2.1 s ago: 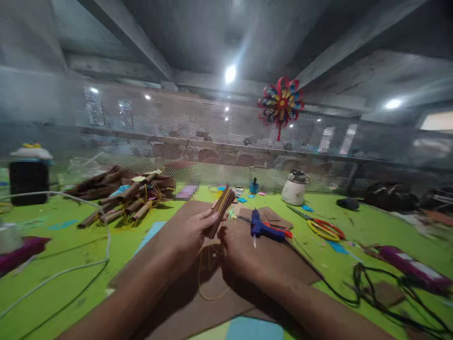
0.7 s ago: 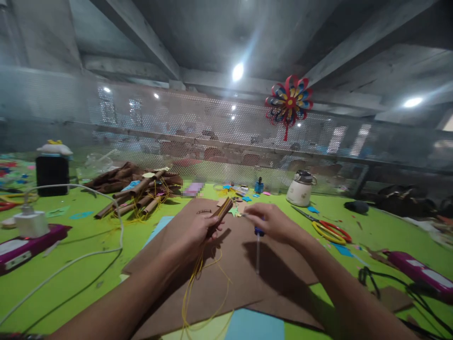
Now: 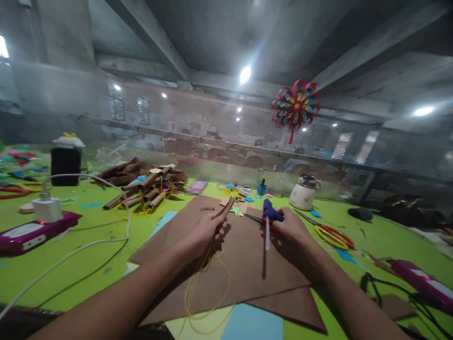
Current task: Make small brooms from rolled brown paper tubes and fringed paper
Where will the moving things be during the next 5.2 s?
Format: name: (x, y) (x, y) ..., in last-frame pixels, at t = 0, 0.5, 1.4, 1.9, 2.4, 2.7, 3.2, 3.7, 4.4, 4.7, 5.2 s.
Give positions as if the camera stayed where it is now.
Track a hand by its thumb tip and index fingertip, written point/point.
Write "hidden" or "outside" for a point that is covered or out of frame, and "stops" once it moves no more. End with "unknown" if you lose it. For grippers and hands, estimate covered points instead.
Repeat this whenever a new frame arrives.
blue hot glue gun: (270, 212) (259, 214) (257, 215) (257, 214) (258, 213) (258, 213) (259, 211) (259, 212) (263, 207) (264, 207) (260, 211)
right hand: (274, 223)/(273, 217) (258, 215)/(254, 231) (256, 216)/(260, 233) (258, 215)/(263, 233) (258, 214)/(267, 232) (257, 216)/(263, 230) (258, 213)/(266, 229) (257, 214)/(265, 231) (261, 210)/(270, 228) (261, 209)/(271, 226) (257, 214)/(257, 225)

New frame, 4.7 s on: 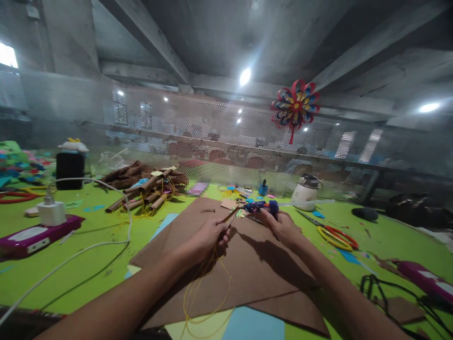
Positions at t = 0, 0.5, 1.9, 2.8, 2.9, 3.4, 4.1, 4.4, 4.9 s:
blue hot glue gun: (263, 208) (260, 212) (255, 215) (268, 207) (269, 206) (264, 208) (274, 204) (270, 206) (263, 211)
left hand: (231, 228)/(230, 234) (231, 225)/(229, 235) (231, 225)/(228, 233) (232, 221)/(233, 226) stops
right hand: (261, 210)/(271, 228) (257, 215)/(257, 227) (255, 218)/(261, 234) (267, 207)/(271, 223) (268, 208)/(271, 224) (263, 209)/(268, 226) (272, 206)/(273, 218) (270, 208)/(273, 225) (264, 213)/(269, 230)

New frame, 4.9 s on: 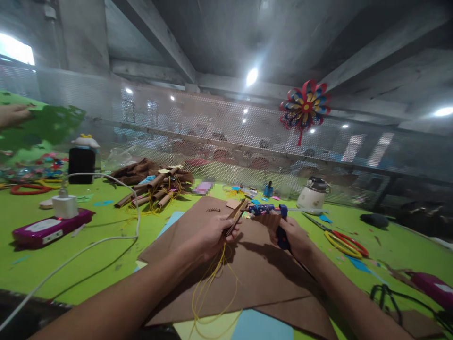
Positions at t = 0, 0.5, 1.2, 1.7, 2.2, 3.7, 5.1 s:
brown paper tube with yellow string: (236, 217) (235, 215) (236, 217) (237, 217) (232, 216) (244, 224) (243, 231)
blue hot glue gun: (273, 212) (268, 215) (276, 210) (283, 209) hidden (296, 247) (296, 247)
left hand: (240, 219)/(241, 225) (240, 219)/(240, 224) (241, 220)/(242, 225) (242, 221)/(243, 227) (240, 221)/(235, 228) (244, 235)/(250, 237) (248, 232)/(244, 240)
right hand: (273, 214)/(276, 231) (269, 217)/(273, 234) (275, 213)/(276, 227) (279, 209)/(281, 223) unknown

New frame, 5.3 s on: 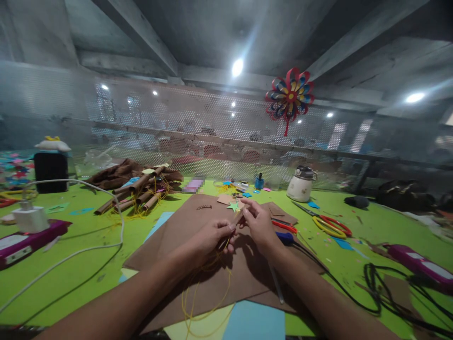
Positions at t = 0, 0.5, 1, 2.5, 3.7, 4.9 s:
brown paper tube with yellow string: (233, 227) (229, 230) (231, 233) (212, 208) (216, 214) (220, 219)
left hand: (237, 229)/(234, 236) (235, 228)/(233, 235) (239, 231)/(238, 238) (215, 202)/(218, 208) (221, 207)/(225, 219) (221, 212)/(227, 222)
right hand: (243, 209)/(240, 200) (239, 211)/(239, 202) (237, 216)/(240, 203) (215, 242)/(215, 256) (235, 233)/(240, 244) (245, 219)/(243, 224)

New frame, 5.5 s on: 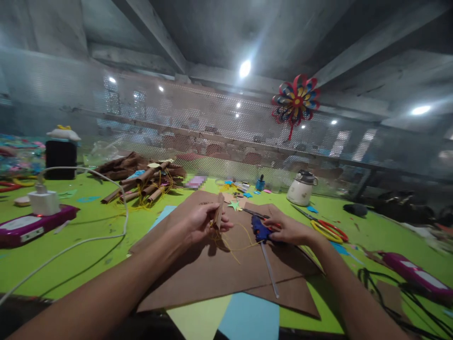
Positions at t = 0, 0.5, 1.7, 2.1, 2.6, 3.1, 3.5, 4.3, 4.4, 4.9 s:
brown paper tube with yellow string: (219, 213) hidden (222, 218) (223, 219) (224, 222) (222, 223) (222, 224) stops
blue hot glue gun: (260, 230) (270, 211) (261, 213) (257, 217) stops
right hand: (274, 233)/(266, 228) (276, 222)/(270, 216) (260, 218)/(258, 236) (256, 221)/(255, 239) (255, 221)/(255, 237) (254, 224)/(259, 240) (254, 224)/(261, 239) (254, 226)/(258, 239) (255, 225)/(262, 240) (256, 224)/(257, 237)

